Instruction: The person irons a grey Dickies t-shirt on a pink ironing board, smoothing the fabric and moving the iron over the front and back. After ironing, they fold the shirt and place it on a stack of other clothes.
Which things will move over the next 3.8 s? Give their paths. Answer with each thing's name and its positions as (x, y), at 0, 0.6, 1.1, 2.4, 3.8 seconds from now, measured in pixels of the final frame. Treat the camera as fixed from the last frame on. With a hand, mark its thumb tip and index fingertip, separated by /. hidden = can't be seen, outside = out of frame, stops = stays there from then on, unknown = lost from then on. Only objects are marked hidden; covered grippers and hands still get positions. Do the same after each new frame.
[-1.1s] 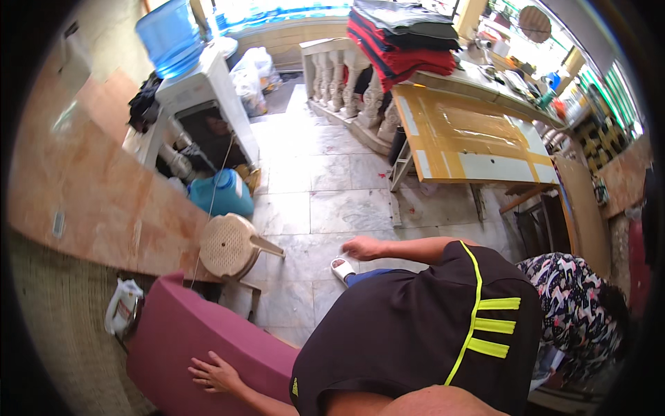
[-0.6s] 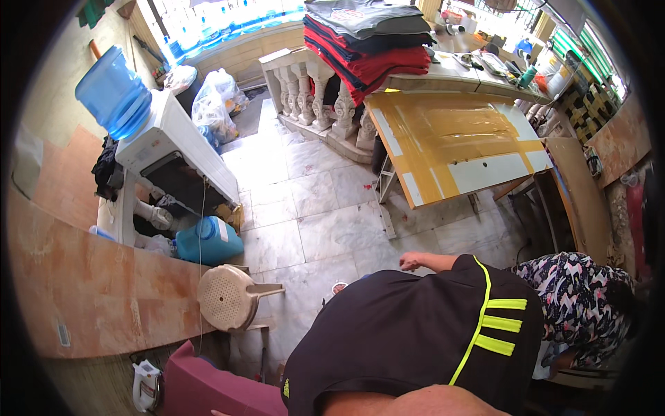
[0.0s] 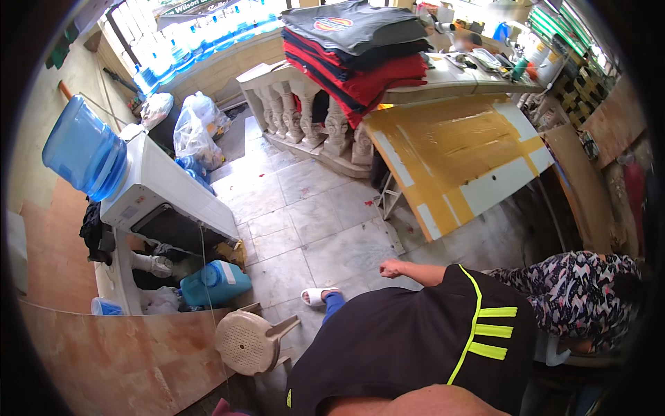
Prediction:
left hand: (218, 357)/(207, 363) (197, 369)/(189, 383) (288, 409)/outside (338, 375)/(341, 376) (305, 390)/(298, 396)
right hand: (381, 278)/(380, 276) (331, 244)/(332, 243) (299, 216)/(301, 217) (267, 342)/(262, 348) (264, 347)/(260, 352)

